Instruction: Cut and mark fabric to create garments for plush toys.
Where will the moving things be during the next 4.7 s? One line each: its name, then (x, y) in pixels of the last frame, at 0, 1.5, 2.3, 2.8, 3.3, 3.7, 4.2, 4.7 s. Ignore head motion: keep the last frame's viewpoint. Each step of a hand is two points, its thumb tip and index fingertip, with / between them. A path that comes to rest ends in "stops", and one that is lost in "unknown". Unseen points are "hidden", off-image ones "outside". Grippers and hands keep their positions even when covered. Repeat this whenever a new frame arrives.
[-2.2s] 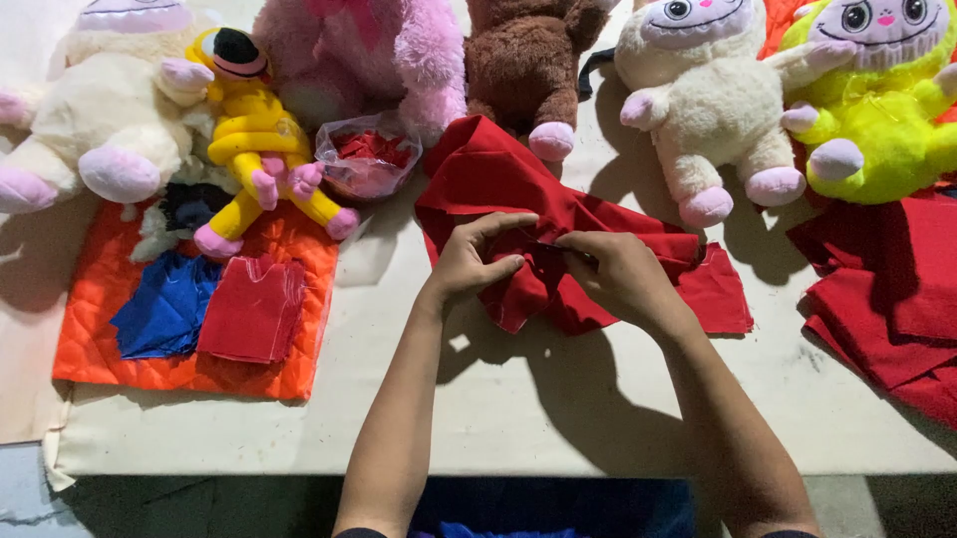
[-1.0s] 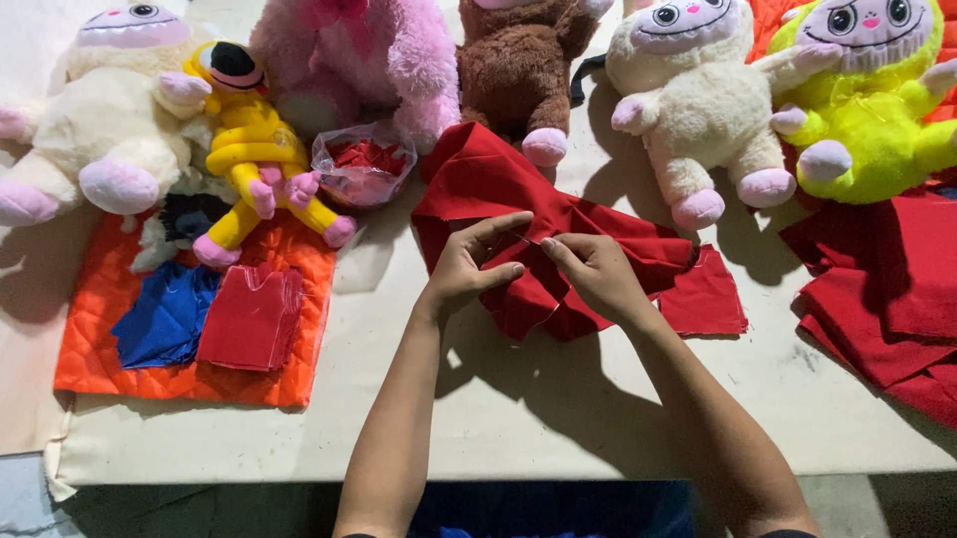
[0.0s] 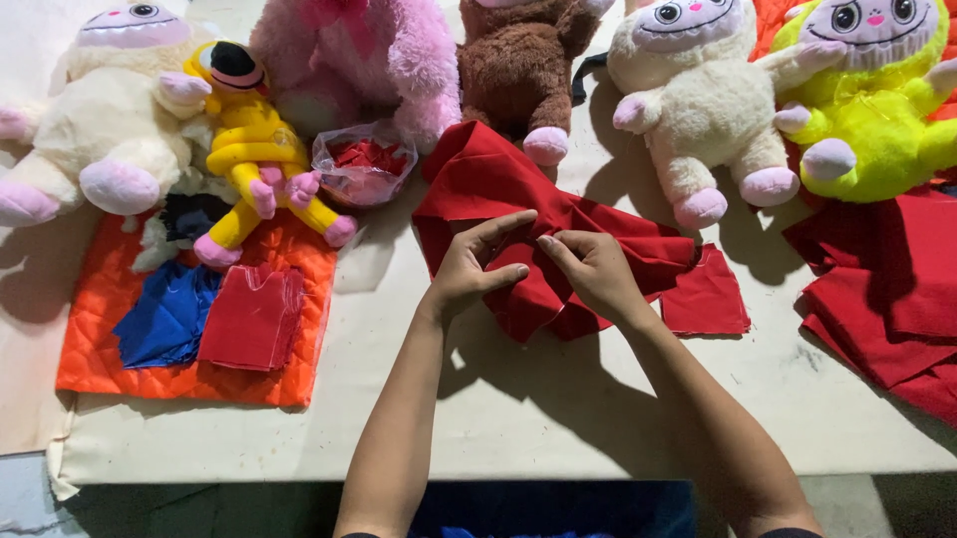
black thread snips: (541, 242) (539, 243) (538, 244) (566, 250) (572, 235) (583, 223) (596, 201) (610, 158)
small chalk-marked red fabric piece: (523, 302) (527, 309) (526, 309) (529, 283) (534, 276) (537, 260) (551, 239) (545, 170)
large red cloth: (553, 214) (554, 215) (553, 215) (535, 211) (530, 209) (521, 200) (520, 198) (553, 241)
left hand: (530, 274)/(531, 214) (535, 291)/(536, 215) (531, 290)/(530, 208) (491, 224)/(485, 185) (475, 216)/(457, 185) (450, 206)/(453, 178) (441, 209)/(426, 189) (533, 145)/(531, 154)
right hand: (546, 240)/(546, 267) (547, 238)/(551, 270) (545, 256)/(546, 270) (544, 277)/(552, 272) (556, 262)/(565, 252) (566, 244)/(578, 238) (566, 221)/(579, 215) (568, 186)/(580, 179)

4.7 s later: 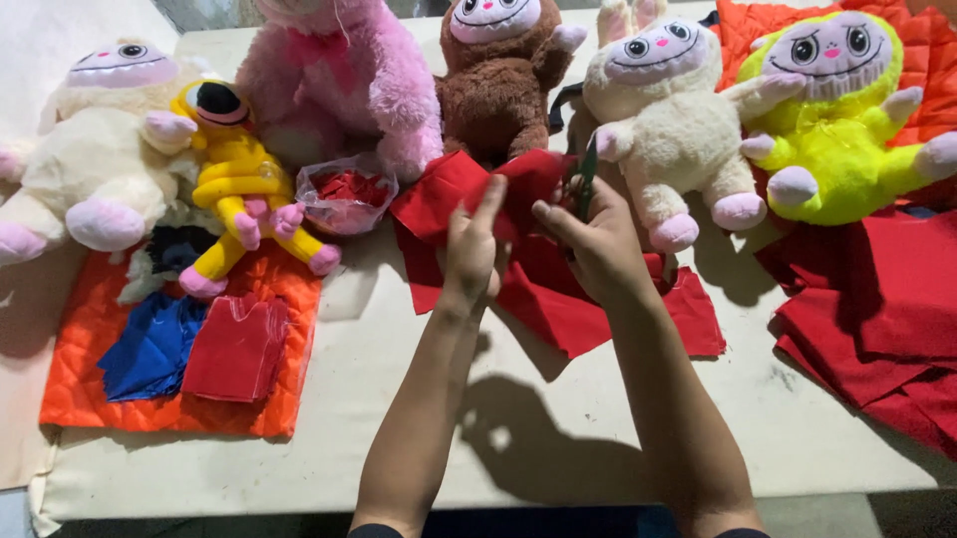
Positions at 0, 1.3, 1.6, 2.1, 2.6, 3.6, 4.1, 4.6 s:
black thread snips: (585, 179) (543, 215) (553, 210) (556, 210) (572, 208) (592, 195) (604, 239) (601, 191)
small chalk-marked red fabric piece: (523, 191) (460, 161) (465, 158) (475, 160) (470, 160) (514, 175) (543, 277) (557, 219)
left hand: (512, 168)/(511, 175) (499, 183)/(468, 152) (504, 191)/(465, 150) (518, 201)/(474, 150) (448, 151)/(450, 137) (491, 200)/(500, 171) (548, 291)/(555, 264) (553, 219)/(555, 228)
right hand: (545, 206)/(557, 199) (553, 206)/(542, 238) (565, 199)/(553, 235) (562, 199)/(550, 233) (580, 186)/(553, 212) (555, 214)/(570, 224) (565, 255)/(566, 255) (564, 205)/(580, 223)

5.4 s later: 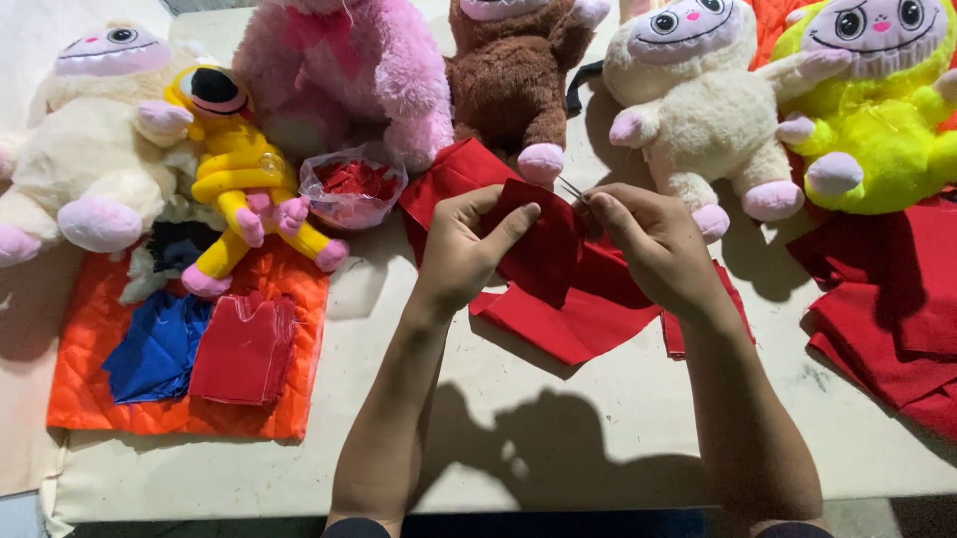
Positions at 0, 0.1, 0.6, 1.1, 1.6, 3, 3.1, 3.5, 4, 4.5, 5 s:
black thread snips: (579, 199) (576, 202) (562, 210) (557, 211) (560, 206) (653, 188) (654, 190) (624, 213) (684, 178) (572, 216) (563, 209)
small chalk-marked red fabric piece: (537, 239) (536, 250) (532, 265) (530, 266) (527, 263) (564, 218) (556, 219) (558, 274) (579, 204) (495, 181) (473, 171)
left hand: (536, 201)/(540, 200) (538, 208)/(542, 206) (540, 216)/(555, 217) (547, 211)/(554, 219) (545, 201)/(551, 216) (570, 227)/(572, 210) (560, 224)/(549, 203) (571, 291)/(570, 282) (601, 237)/(593, 221) (509, 185)/(491, 159) (499, 190)/(470, 164)
right hand: (595, 196)/(570, 212) (589, 202)/(566, 211) (581, 207)/(558, 224) (570, 210)/(552, 219) (577, 206)/(561, 223) (609, 215)/(615, 220) (615, 215)/(614, 215) (577, 248)/(572, 221) (622, 174)/(629, 174) (588, 201)/(556, 226) (577, 203)/(550, 233)

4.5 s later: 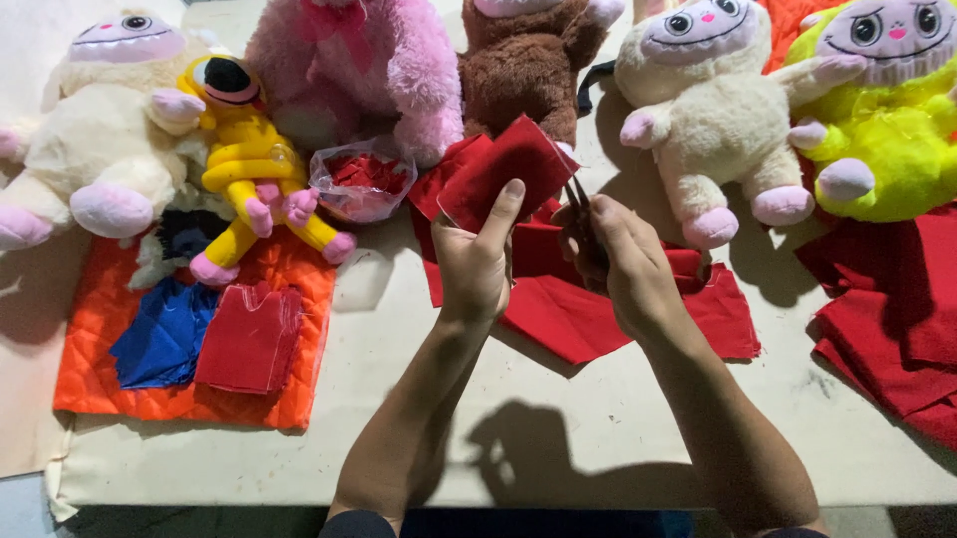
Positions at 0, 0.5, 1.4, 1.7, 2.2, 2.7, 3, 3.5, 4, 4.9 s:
black thread snips: (582, 214) (573, 206) (555, 215) (565, 222) (546, 255) stops
small chalk-marked red fabric piece: (505, 176) (484, 166) (478, 189) (492, 224) (477, 233) (495, 237) stops
left hand: (520, 181)/(502, 155) (509, 185)/(481, 159) (525, 185)/(487, 163) (533, 212)/(501, 195) (506, 217)/(478, 206) (525, 229)/(503, 219) (532, 234)/(508, 221) (535, 235)/(509, 220) (532, 234)/(505, 216) (533, 232)/(505, 213)
right hand: (598, 198)/(565, 224) (587, 201)/(559, 231) (568, 208)/(543, 229) (572, 206)/(553, 222) (548, 243)/(531, 262) (552, 244)/(537, 261) (549, 243)/(536, 260) (551, 245)/(537, 261) stops

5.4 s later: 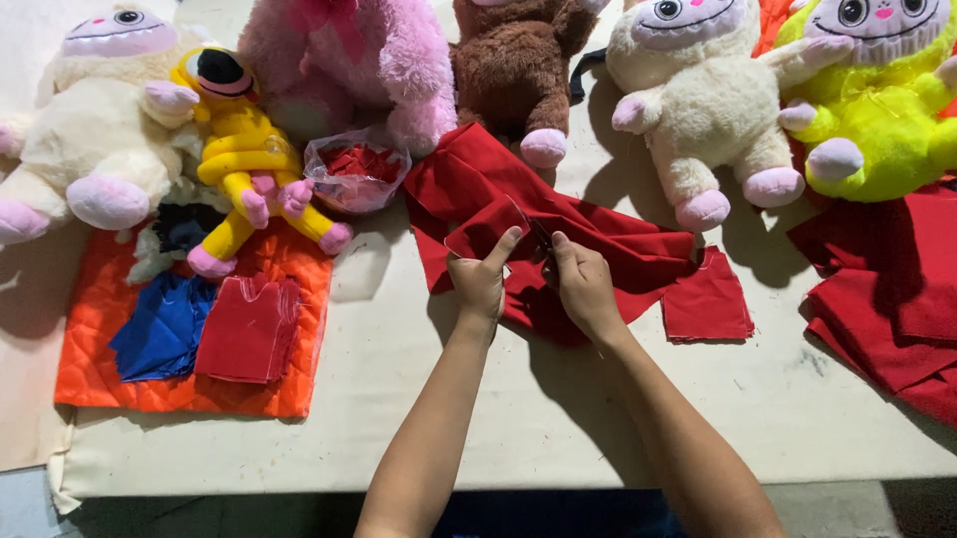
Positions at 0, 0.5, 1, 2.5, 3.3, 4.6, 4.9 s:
black thread snips: (546, 245) (548, 238) (549, 240) (556, 239) (590, 240) (441, 148) (420, 135)
small chalk-marked red fabric piece: (486, 230) (497, 235) (495, 236) (507, 231) (461, 211) (463, 214) (482, 222)
left hand: (523, 227)/(494, 206) (543, 240)/(509, 216) (537, 237)/(508, 214) (555, 250)/(528, 226) (504, 216)/(473, 202) (504, 234)/(496, 235) (522, 248)/(505, 232)
right hand: (554, 235)/(544, 274) (557, 237)/(541, 257) (558, 236)/(549, 267) (566, 232)/(554, 261) (569, 230)/(570, 223) (423, 153)/(426, 141) (400, 129)/(389, 118)

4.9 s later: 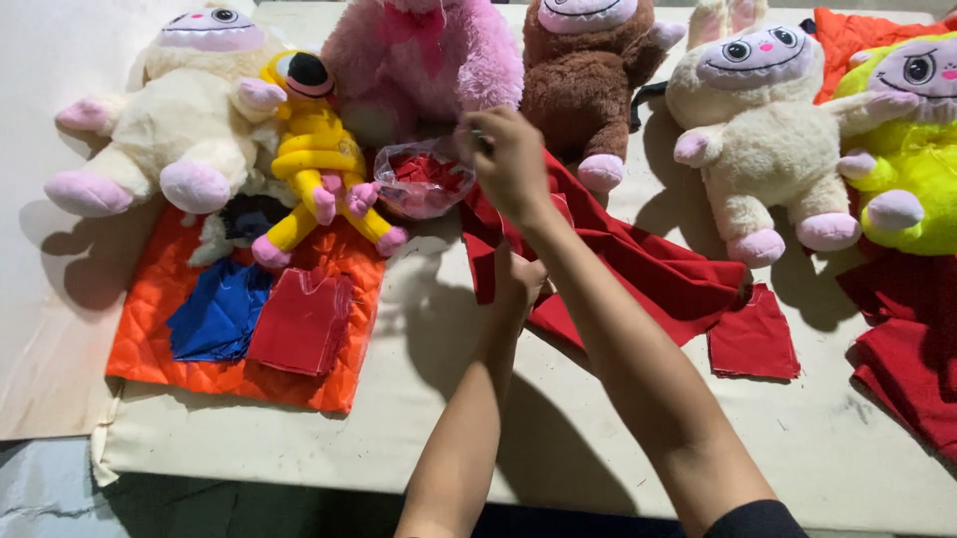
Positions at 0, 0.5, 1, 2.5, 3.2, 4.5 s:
black thread snips: (481, 142) (645, 234) (617, 261) (593, 262) stops
small chalk-marked red fabric piece: (523, 232) (583, 265) (559, 275) stops
left hand: (561, 260)/(545, 243) (557, 247)/(591, 254) (560, 268)/(560, 235) (567, 259)/(568, 227) (568, 257)/(566, 225) (583, 257)/(569, 221)
right hand: (464, 135)/(455, 123) (614, 235)/(623, 248) (622, 238)/(597, 258) (600, 255)/(581, 252) (599, 255)/(584, 268) (598, 254)/(589, 274)

